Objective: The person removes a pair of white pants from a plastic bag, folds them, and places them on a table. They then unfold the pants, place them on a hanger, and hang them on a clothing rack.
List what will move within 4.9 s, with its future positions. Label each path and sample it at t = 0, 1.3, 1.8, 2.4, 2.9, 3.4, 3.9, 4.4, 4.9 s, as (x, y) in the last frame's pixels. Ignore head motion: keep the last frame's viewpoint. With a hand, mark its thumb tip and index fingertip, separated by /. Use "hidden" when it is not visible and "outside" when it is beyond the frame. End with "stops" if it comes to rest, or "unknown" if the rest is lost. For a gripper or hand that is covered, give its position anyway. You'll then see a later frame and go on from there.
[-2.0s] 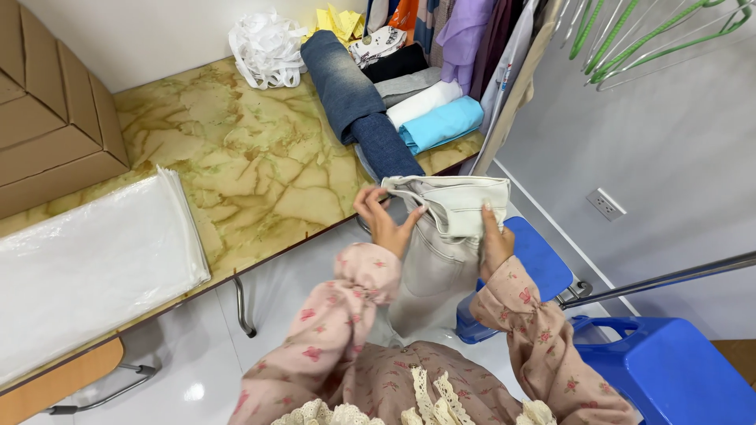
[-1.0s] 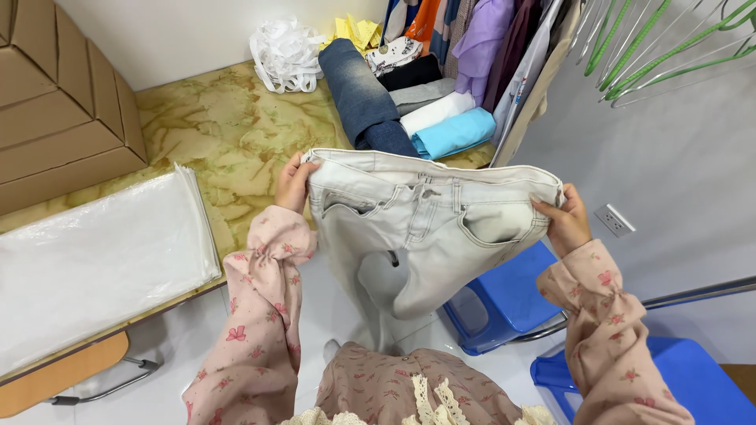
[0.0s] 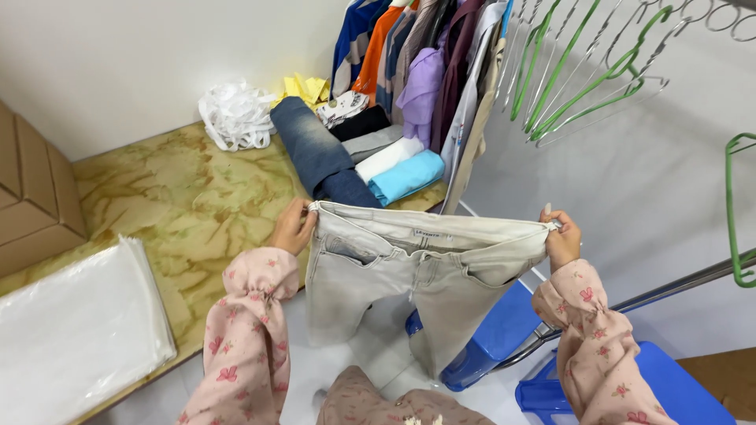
off-white denim pants: (413, 274) (380, 201) (380, 197) (394, 231) (394, 281) (394, 285) (387, 302) (379, 300) (378, 290)
silver wire hanger: hidden (521, 59) (523, 49) (535, 107) (466, 154) (396, 186) (372, 202) (410, 214) (417, 213)
left hand: (312, 211)/(312, 208) (311, 143)/(315, 136) (313, 145)/(317, 137) (320, 184)/(320, 174) (303, 215)/(281, 190) (294, 198)/(240, 168) (272, 197)/(253, 188) (273, 205)/(286, 203) (278, 214)/(282, 212)
right hand: (546, 207)/(542, 217) (509, 111)/(495, 118) (513, 104)/(491, 110) (538, 185)/(516, 200) (553, 233)/(529, 249) (534, 232)/(518, 258) (520, 281)/(505, 298) (498, 272)/(485, 265) (507, 261)/(495, 251)

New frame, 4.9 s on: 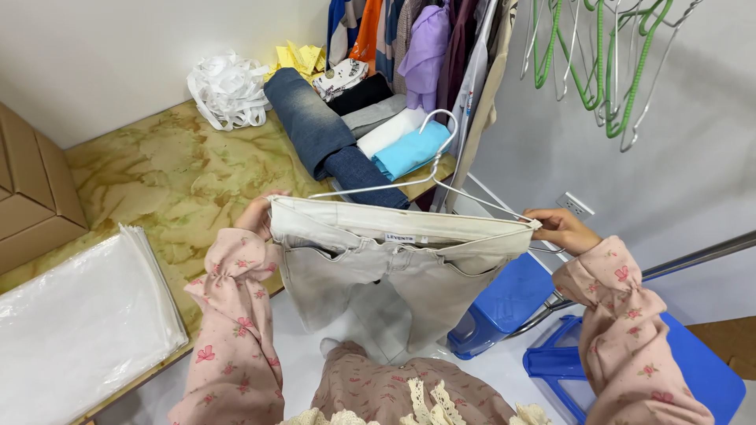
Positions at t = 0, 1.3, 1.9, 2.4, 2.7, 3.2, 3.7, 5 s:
off-white denim pants: (392, 269) (407, 283) (465, 303) (510, 309) (528, 316) (466, 270) (459, 230) (474, 151)
silver wire hanger: (430, 189) (433, 213) (500, 214) (539, 201) (572, 185) (538, 128) (525, 108) (538, 21)
left hand: (286, 195)/(289, 192) (306, 208)/(313, 198) (378, 190)/(378, 184) (439, 159)/(428, 151) (446, 156)/(444, 152) (491, 136)/(496, 132) (508, 71)/(501, 74) (499, 72)/(500, 67)
right hand: (525, 235)/(513, 225) (505, 229)/(502, 245) (579, 260)/(596, 276) (623, 277)/(630, 290) (604, 238)/(614, 262) (521, 173)/(524, 191) (510, 147)/(511, 157) (520, 63)/(515, 73)

